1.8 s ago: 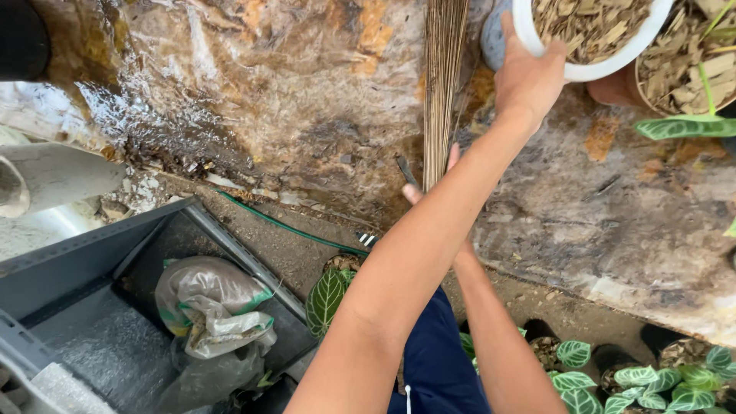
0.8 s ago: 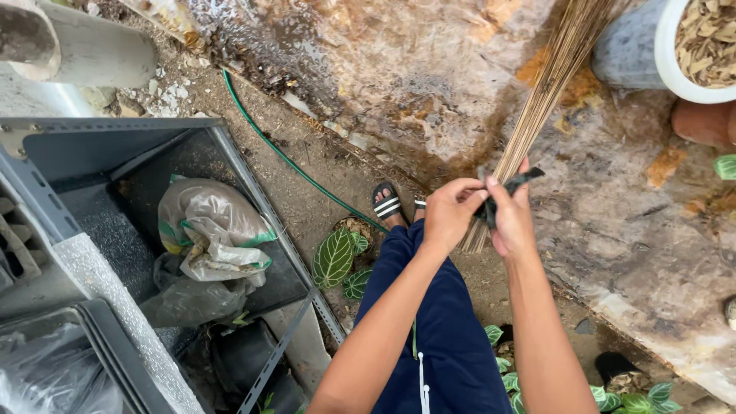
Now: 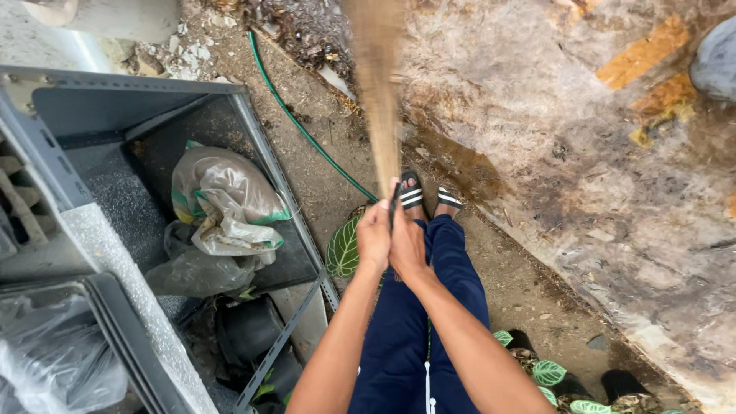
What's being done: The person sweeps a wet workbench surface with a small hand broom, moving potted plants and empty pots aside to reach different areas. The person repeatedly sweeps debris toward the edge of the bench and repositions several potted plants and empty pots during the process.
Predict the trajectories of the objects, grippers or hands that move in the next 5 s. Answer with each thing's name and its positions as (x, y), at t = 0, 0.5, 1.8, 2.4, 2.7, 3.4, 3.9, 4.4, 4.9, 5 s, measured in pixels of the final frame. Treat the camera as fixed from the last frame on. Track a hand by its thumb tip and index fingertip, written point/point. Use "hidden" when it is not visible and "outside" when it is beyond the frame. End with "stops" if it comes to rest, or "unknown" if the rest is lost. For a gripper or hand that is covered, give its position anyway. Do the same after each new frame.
stick hand broom: (379, 103) (466, 77) (283, 69) (425, 97) (276, 144) (465, 50) outside outside outside outside
left hand: (386, 204)/(395, 202) (447, 178)/(449, 178) (325, 165)/(319, 157) (369, 232)/(363, 215) (325, 251)/(321, 236) (428, 211)/(422, 183) (384, 126)/(375, 96) outside outside outside
right hand: (387, 223)/(402, 183) (434, 186)/(443, 176) (326, 143)/(316, 102) (415, 216)/(429, 197) (337, 231)/(336, 195) (449, 155)/(454, 148) (565, 159)/(605, 111) (434, 4)/outside outside outside

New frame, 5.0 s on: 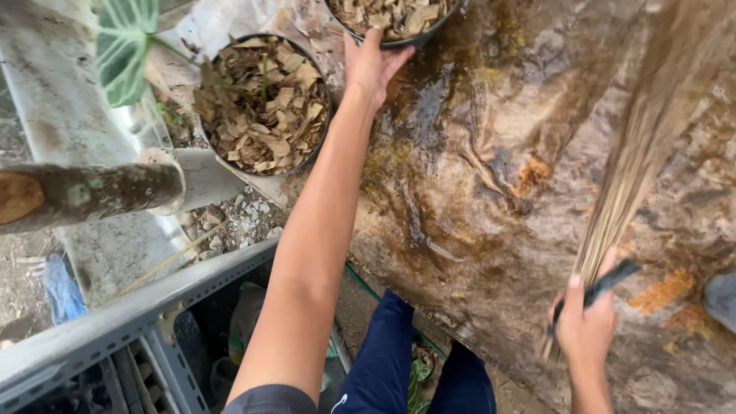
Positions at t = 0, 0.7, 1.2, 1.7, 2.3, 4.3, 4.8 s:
stick hand broom: (627, 178) (409, 137) (492, 135) (459, 227) (629, 195) (513, 18) (498, 21)
black pot with broad veined leaf: (391, 14) (375, 9) (399, 44) (583, 110) outside (716, 186) (716, 186)
left hand: (378, 29)/(356, 20) (362, 29)/(350, 10) (371, 78)/(362, 56) (540, 152)/(517, 105) outside unknown
right hand: (571, 279)/(607, 254) (423, 231)/(435, 195) (451, 235)/(459, 230) (457, 277)/(469, 246) (581, 343)/(586, 326) (511, 54)/(523, 36) (503, 83)/(515, 55)

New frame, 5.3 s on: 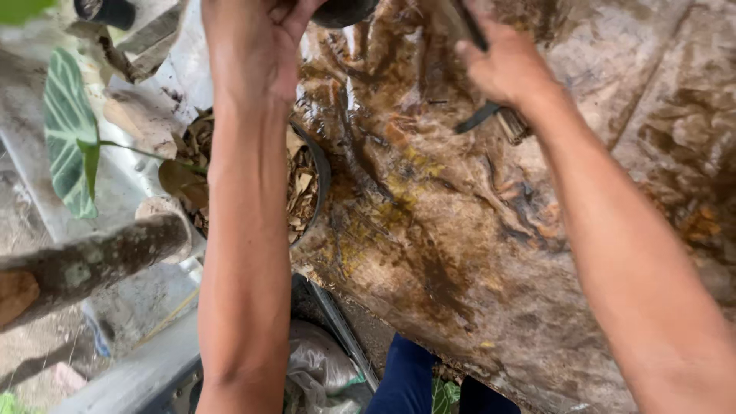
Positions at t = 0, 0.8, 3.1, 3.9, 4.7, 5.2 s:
stick hand broom: (462, 23) (561, 111) (463, 197) (341, 236) (399, 143) (370, 162)
black pot with pale arrow-shaped leaf: (282, 182) (282, 182) (282, 182) (226, 203) (190, 218) (174, 236)
black pot with large green leaf: (337, 10) (296, 56) hidden hidden hidden hidden
left hand: outside (292, 44)/(310, 45) unknown
right hand: (470, 53)/(477, 33) (549, 188)/(568, 162) (486, 315)/(506, 276) (380, 319)/(383, 280) (411, 223)/(421, 201) (393, 237)/(400, 208)

